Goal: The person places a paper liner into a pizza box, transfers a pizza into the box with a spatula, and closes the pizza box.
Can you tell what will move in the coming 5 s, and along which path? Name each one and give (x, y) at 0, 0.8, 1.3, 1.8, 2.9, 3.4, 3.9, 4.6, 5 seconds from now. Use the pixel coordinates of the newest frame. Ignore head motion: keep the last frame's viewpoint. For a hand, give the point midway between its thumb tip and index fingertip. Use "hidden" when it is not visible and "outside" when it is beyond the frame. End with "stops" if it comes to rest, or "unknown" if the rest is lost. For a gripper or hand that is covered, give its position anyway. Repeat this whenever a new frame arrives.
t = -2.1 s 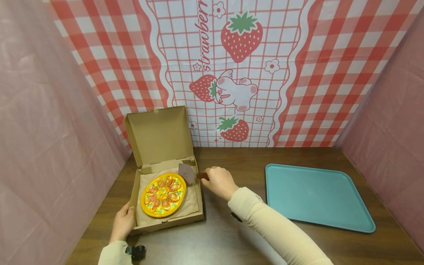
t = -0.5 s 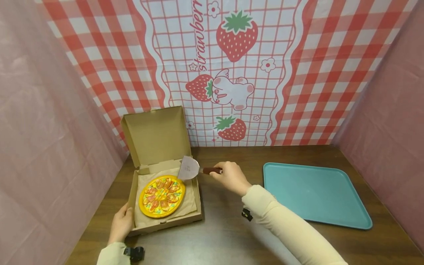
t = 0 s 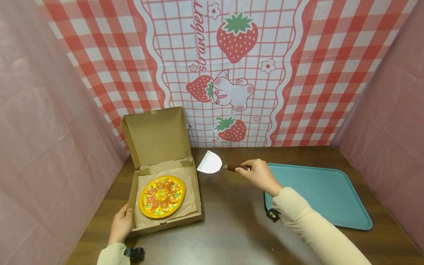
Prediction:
metal spatula with wooden handle: (219, 166) (288, 171) (333, 191) (344, 204) stops
right hand: (241, 168) (313, 179) (362, 204) (376, 221) (383, 215) (347, 190) (281, 179) (222, 180) (205, 189)

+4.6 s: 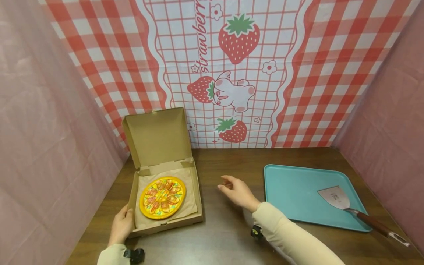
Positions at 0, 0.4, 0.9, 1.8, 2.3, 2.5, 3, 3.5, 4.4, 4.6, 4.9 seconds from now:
cardboard pizza box: (163, 181) (163, 181) (163, 182) (167, 182) (174, 181) (177, 181) (184, 181) (194, 181) (211, 181) (214, 181) (218, 182)
right hand: (223, 181) (206, 190) (201, 192) (206, 193) (212, 194) (215, 194) (222, 195) (231, 197) (248, 201) (252, 202) (256, 203)

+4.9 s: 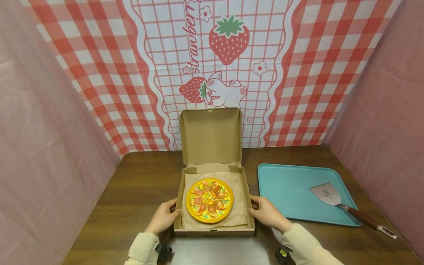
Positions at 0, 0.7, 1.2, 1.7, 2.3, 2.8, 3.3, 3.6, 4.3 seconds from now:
left hand: (186, 203) (189, 204) (189, 198) (184, 171) (189, 152) (192, 150) (190, 149) (190, 148) (187, 151)
right hand: (251, 202) (255, 204) (255, 194) (255, 161) (251, 141) (250, 142) (251, 142) (252, 142) (254, 147)

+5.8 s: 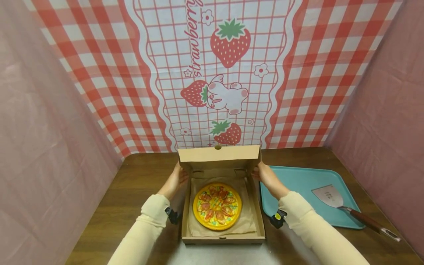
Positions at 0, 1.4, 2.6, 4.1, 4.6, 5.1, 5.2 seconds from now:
left hand: (187, 163) (190, 181) (187, 198) (194, 208) (194, 212) stops
right hand: (257, 157) (260, 176) (261, 196) (258, 206) (257, 210) stops

